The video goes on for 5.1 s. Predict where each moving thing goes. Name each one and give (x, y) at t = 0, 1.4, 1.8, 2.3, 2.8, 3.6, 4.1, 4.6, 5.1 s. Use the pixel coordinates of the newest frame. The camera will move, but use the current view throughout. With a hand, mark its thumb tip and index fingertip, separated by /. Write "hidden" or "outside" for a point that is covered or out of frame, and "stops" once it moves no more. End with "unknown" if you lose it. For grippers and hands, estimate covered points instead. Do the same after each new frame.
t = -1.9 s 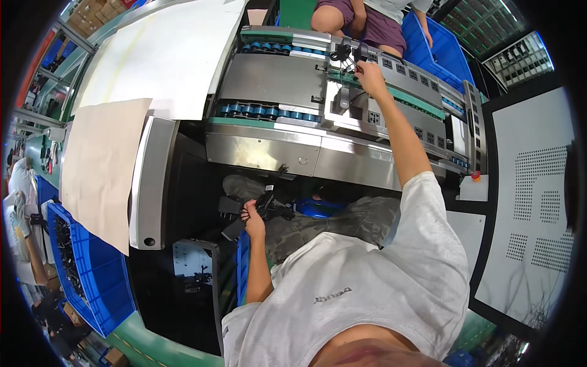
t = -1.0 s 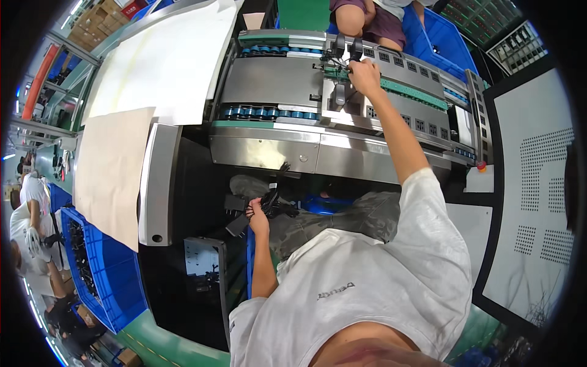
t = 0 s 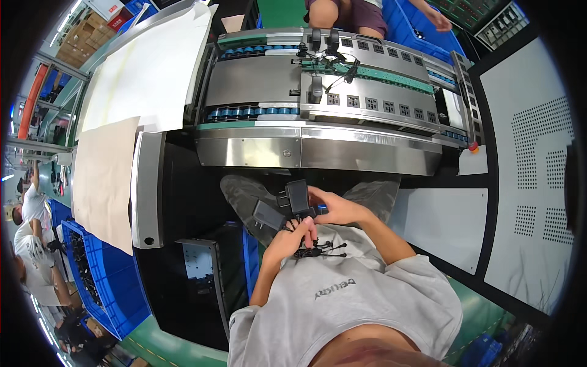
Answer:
black power adapter with cord: (297, 196) (408, 85) (352, 87) (338, 90) stops
bunch of black power adapters: (284, 225) (249, 214) (246, 211) stops
left hand: (307, 217)/(311, 238) (231, 206)/(241, 201) (232, 201)/(241, 197) (231, 202)/(241, 198) (230, 203)/(241, 200) (231, 199)/(241, 196) stops
right hand: (317, 222)/(302, 196) (409, 84)/(419, 73) (350, 88)/(359, 79) (335, 87)/(343, 77) (332, 87)/(341, 81) (332, 81)/(339, 78) (394, 80)/(391, 73) (366, 65)/(369, 60) (341, 60)/(343, 56)

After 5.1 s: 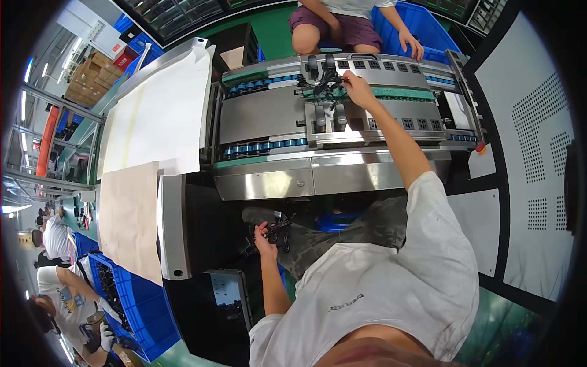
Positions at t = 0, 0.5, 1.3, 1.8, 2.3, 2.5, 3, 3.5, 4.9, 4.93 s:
black power adapter with cord: hidden hidden hidden hidden (351, 218) (362, 216) (373, 255) (424, 211) (355, 119) (355, 119)
bunch of black power adapters: (268, 236) (269, 236) (268, 238) (269, 236) (336, 234) (335, 238) (272, 235) (280, 235) stops
left hand: (255, 226)/(265, 222) (255, 227)/(265, 223) (254, 228)/(263, 224) (262, 225)/(276, 223) (349, 232)/(353, 250) (342, 225)/(352, 241) (270, 222)/(283, 226) (274, 223)/(287, 224) (267, 228)/(279, 225) (267, 228)/(279, 225)
right hand: (342, 84)/(344, 79) (344, 86)/(345, 81) (342, 92)/(341, 88) (354, 107)/(353, 96) (358, 217)/(348, 204) (367, 220)/(357, 205) (382, 257)/(365, 247) (443, 216)/(410, 190) (353, 113)/(354, 105) (354, 113)/(355, 104)

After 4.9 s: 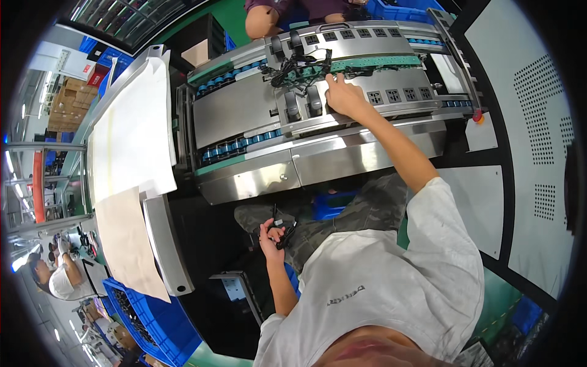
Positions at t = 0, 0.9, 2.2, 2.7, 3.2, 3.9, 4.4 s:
right hand: (330, 91)/(330, 81) (373, 77)/(372, 67) (349, 61)/(352, 57) (345, 60)/(343, 59) (347, 59)/(347, 56) (345, 63)/(341, 61) (311, 187)/(305, 175)

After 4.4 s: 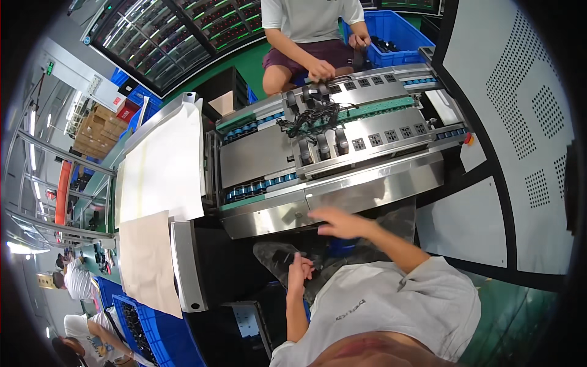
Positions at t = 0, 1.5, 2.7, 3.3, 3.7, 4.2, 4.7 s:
black power adapter with cord: hidden (384, 125) (359, 136) stops
bunch of black power adapters: (299, 264) (284, 266) stops
left hand: (296, 256)/(309, 263) (271, 265)/(283, 262) stops
right hand: (322, 222)/(317, 212) (384, 119)/(383, 112) (353, 133)/(358, 125) (400, 115)/(396, 110) (367, 105)/(370, 102) (371, 103)/(372, 100) (372, 105)/(372, 102)

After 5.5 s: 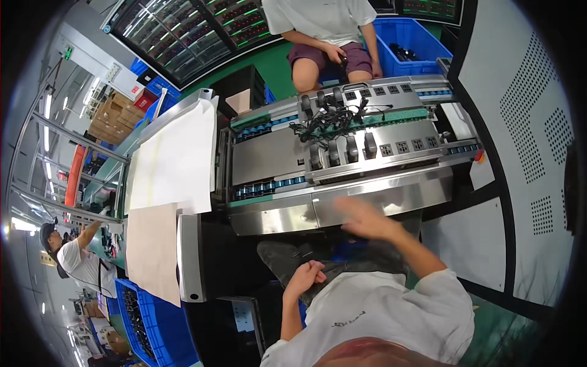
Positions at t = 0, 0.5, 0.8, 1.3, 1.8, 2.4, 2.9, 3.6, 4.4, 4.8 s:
black power adapter with cord: hidden (357, 267) (393, 233) (419, 147) (409, 142) (393, 147) (394, 153) (390, 142) stops
left hand: (315, 261)/(321, 264) (313, 256)/(318, 252) (289, 249)/(293, 244) (286, 257)/(284, 251) (287, 253)/(283, 247) (283, 250)/(282, 246) stops
right hand: (349, 221)/(341, 200) (347, 260)/(336, 256) (397, 238)/(370, 224) (414, 140)/(399, 116) (404, 131)/(400, 117) (385, 134)/(389, 129) (384, 134)/(389, 132) (392, 160)/(381, 157) (417, 87)/(416, 86) (405, 106)/(407, 105)

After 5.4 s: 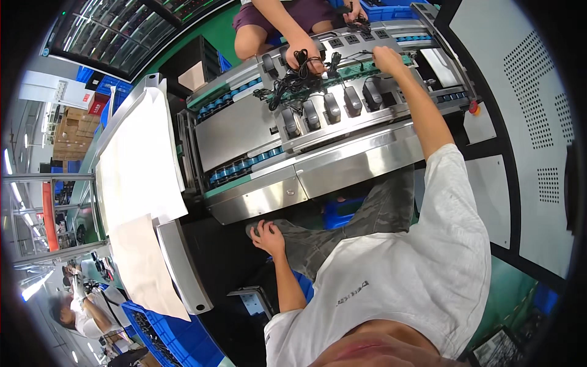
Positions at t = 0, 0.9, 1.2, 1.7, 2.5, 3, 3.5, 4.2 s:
black power adapter with cord: (372, 95) (374, 94) (374, 93) (369, 89) (381, 77) hidden hidden hidden
black power adapter with bundled cord: hidden hidden hidden hidden (260, 289) (260, 289) (270, 277) (254, 276)
right hand: (377, 57)/(376, 56) (374, 59)/(375, 59) (379, 63)/(379, 58) (374, 64)/(377, 54) (368, 63)/(365, 60) (359, 214)/(355, 214) (396, 192)/(394, 191) (391, 192)/(388, 189)

